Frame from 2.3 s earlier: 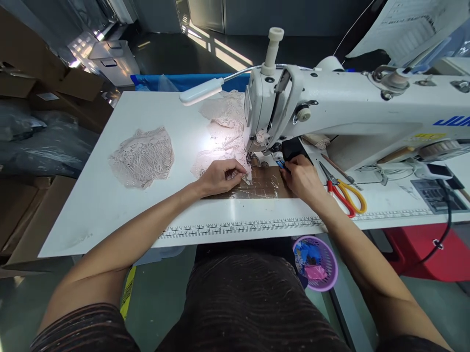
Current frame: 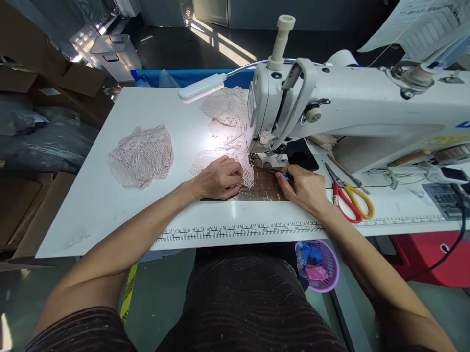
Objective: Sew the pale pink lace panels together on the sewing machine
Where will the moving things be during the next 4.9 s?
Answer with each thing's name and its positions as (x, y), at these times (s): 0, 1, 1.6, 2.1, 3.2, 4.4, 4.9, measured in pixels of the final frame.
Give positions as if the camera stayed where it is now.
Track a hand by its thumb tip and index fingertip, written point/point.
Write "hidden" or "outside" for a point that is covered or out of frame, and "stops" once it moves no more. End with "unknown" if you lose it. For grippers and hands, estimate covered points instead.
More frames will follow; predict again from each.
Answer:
blue thread snips: (286, 175) (300, 178) stops
pale pink lace panel: (222, 163) (223, 165) (223, 165) (222, 161) (221, 160) (219, 154) (219, 152)
left hand: (240, 184)/(239, 186) (243, 186)/(246, 188) (246, 194)/(249, 189) (248, 193)/(249, 184) (245, 186)/(249, 174) (243, 184)/(248, 164) (242, 176)/(248, 159)
right hand: (279, 176)/(280, 175) (262, 180)/(250, 173) (261, 183)/(247, 179) (258, 182)/(248, 175) (260, 181)/(250, 175) unknown

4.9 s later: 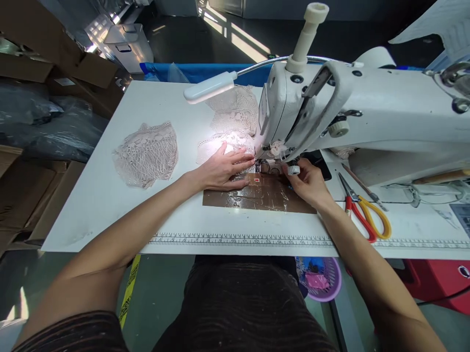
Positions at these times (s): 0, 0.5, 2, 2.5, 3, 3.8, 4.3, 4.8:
pale pink lace panel: (225, 155) (226, 164) (221, 182) (229, 160) (235, 151) (225, 150) stops
pale pink lace panel: (146, 154) (146, 154) (146, 154) (146, 154) (146, 154) (150, 154) (227, 206) (232, 212)
left hand: (247, 182)/(256, 164) (244, 160)/(243, 163) (227, 163)/(231, 152) (226, 161)/(218, 159) (230, 166)/(232, 156) (174, 163)/(176, 169) (216, 181)/(217, 179) (242, 199)/(239, 197)
right hand: (282, 167)/(280, 165) (284, 168)/(280, 170) (280, 179)/(275, 182) (276, 181)/(267, 176) (271, 189)/(262, 184) (268, 192)/(262, 186) (269, 189)/(261, 187) (252, 212)/(240, 198)

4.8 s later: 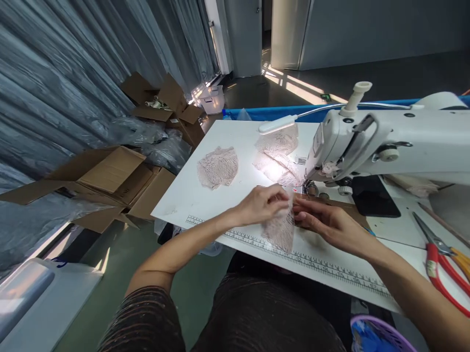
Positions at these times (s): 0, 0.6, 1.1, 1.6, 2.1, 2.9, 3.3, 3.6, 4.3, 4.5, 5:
pale pink lace panel: (278, 166) (278, 166) (278, 166) (278, 166) (278, 166) (288, 157) (293, 152) stops
pale pink lace panel: (278, 217) (276, 229) (287, 216) (288, 209) (280, 220) (276, 209) (272, 208) (277, 200) (267, 197) stops
left hand: (290, 206)/(286, 205) (278, 204)/(280, 201) (292, 220)/(286, 212) (286, 217)/(283, 204) (270, 201)/(267, 201) unknown
right hand: (299, 217)/(287, 207) (298, 224)/(282, 222) (296, 221)/(288, 227) (299, 200)/(295, 204) (304, 218)/(307, 230) (311, 195)/(313, 208) (306, 203)/(307, 205) (309, 209)/(312, 205) (300, 211)/(294, 213) (308, 201)/(299, 197) (307, 203)/(297, 194)

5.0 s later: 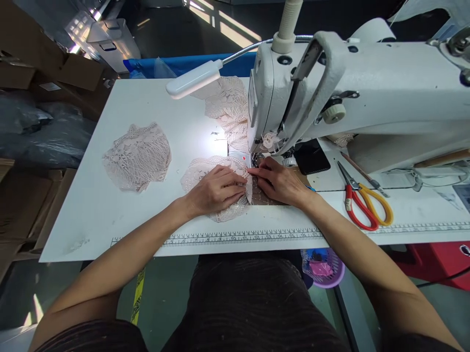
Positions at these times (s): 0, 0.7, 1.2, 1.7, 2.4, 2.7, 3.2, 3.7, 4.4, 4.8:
left hand: (244, 193)/(245, 194) (244, 194)/(249, 192) (244, 193)/(246, 194) (244, 195)/(245, 197) (245, 195)/(248, 195) (245, 196)/(247, 196) (245, 188)/(246, 176) (246, 189)/(246, 175) (248, 183)/(253, 171) (249, 184)/(251, 172)
right hand: (258, 180)/(247, 172) (257, 183)/(247, 176) (268, 175)/(258, 168) (266, 179)/(253, 172) (267, 181)/(250, 175) (263, 189)/(246, 189) (261, 189)/(247, 189) stops

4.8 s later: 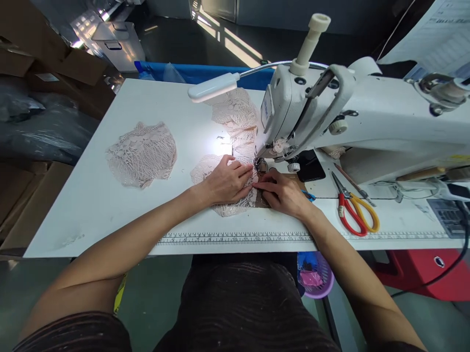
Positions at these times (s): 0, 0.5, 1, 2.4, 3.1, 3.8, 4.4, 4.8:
pale pink lace panel: (225, 184) (224, 183) (224, 182) (224, 178) (227, 172) (228, 174) (224, 173) (225, 171)
left hand: (252, 187)/(253, 176) (252, 187)/(254, 175) (252, 187)/(254, 175) (255, 180)/(255, 169) (254, 190)/(255, 187) (256, 184)/(254, 185) (254, 192)/(252, 192) (252, 193)/(255, 192)
right hand: (263, 191)/(251, 188) (264, 191)/(251, 187) (263, 191)/(251, 187) (266, 185)/(254, 175) (280, 173)/(276, 179) (276, 177)/(266, 171) (266, 185)/(255, 177) (266, 184)/(255, 176)

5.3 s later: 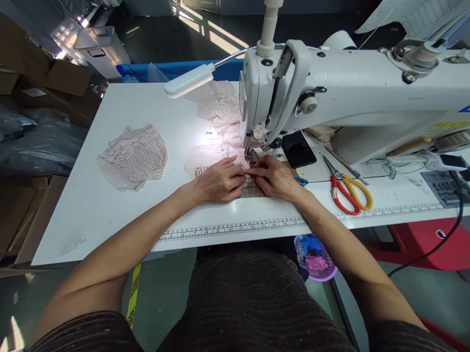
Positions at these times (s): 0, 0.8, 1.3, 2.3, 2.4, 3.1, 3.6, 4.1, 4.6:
pale pink lace panel: (224, 120) (224, 120) (224, 120) (224, 120) (224, 120) (224, 120) (215, 119) stops
pale pink lace panel: (215, 166) (215, 165) (214, 163) (213, 158) (213, 157) (200, 159) (211, 171) stops
left hand: (243, 187)/(245, 186) (245, 185)/(246, 179) (244, 181)/(244, 171) (242, 176)/(244, 163) (242, 175)/(244, 162) (235, 167)/(231, 160) (223, 149)/(223, 149) (223, 153)/(224, 146) (218, 149)/(225, 147)
right hand: (257, 176)/(244, 173) (255, 174)/(243, 170) (256, 175)/(245, 167) (266, 152)/(262, 167) (265, 152)/(265, 163) (271, 153)/(271, 150) (270, 155)/(269, 157) (269, 157)/(268, 161) (269, 158)/(265, 161)

